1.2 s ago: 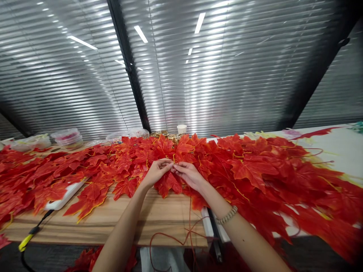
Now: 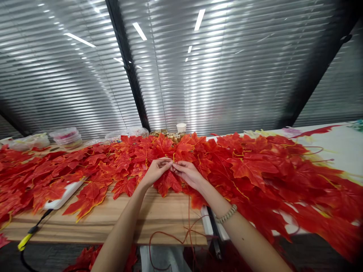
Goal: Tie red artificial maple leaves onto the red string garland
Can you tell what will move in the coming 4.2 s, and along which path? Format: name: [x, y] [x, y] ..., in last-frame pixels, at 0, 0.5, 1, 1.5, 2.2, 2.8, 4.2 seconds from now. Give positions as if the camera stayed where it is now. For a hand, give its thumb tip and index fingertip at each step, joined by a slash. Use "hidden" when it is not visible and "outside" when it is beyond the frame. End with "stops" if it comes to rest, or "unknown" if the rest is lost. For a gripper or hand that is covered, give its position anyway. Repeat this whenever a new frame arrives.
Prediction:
red artificial maple leaf sprig: [171, 163] [171, 163] [171, 163] [171, 164] [171, 163] [171, 162] [160, 150]
red string: [189, 228] [188, 228] [188, 228] [188, 229] [189, 228] [187, 222] [187, 220]
left hand: [173, 164]/[174, 163] [173, 164]/[174, 162] [174, 164]/[175, 163] [174, 164]/[175, 162] [174, 164]/[174, 162] [173, 165]/[173, 164] [154, 153]/[154, 156]
right hand: [174, 166]/[175, 165] [174, 166]/[174, 166] [174, 166]/[174, 165] [174, 166]/[174, 166] [174, 166]/[174, 165] [179, 161]/[181, 159] [179, 160]/[179, 158]

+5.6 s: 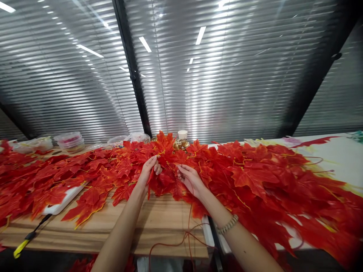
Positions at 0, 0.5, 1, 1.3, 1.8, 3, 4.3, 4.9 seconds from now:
red artificial maple leaf sprig: [163, 156] [162, 157] [161, 156] [162, 156] [163, 157] [171, 161] [172, 164] [170, 162]
left hand: [158, 158]/[160, 158] [159, 158]/[161, 158] [159, 158]/[162, 155] [160, 158]/[164, 156] [162, 159]/[166, 157] [168, 164]/[172, 161] [170, 165]/[174, 162] [168, 163]/[171, 160]
right hand: [179, 168]/[178, 167] [178, 169]/[177, 168] [177, 169]/[177, 168] [177, 169]/[177, 168] [177, 170]/[177, 168] [173, 173]/[172, 172] [172, 174]/[170, 174] [174, 171]/[171, 172]

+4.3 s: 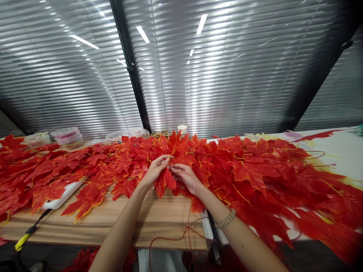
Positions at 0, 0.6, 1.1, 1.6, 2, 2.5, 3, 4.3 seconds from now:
left hand: [169, 160]/[173, 157] [167, 157]/[170, 155] [168, 159]/[170, 156] [169, 159]/[171, 159] [170, 159]/[172, 159] [170, 160]/[172, 159] [171, 161]/[173, 161] [174, 165]/[176, 167]

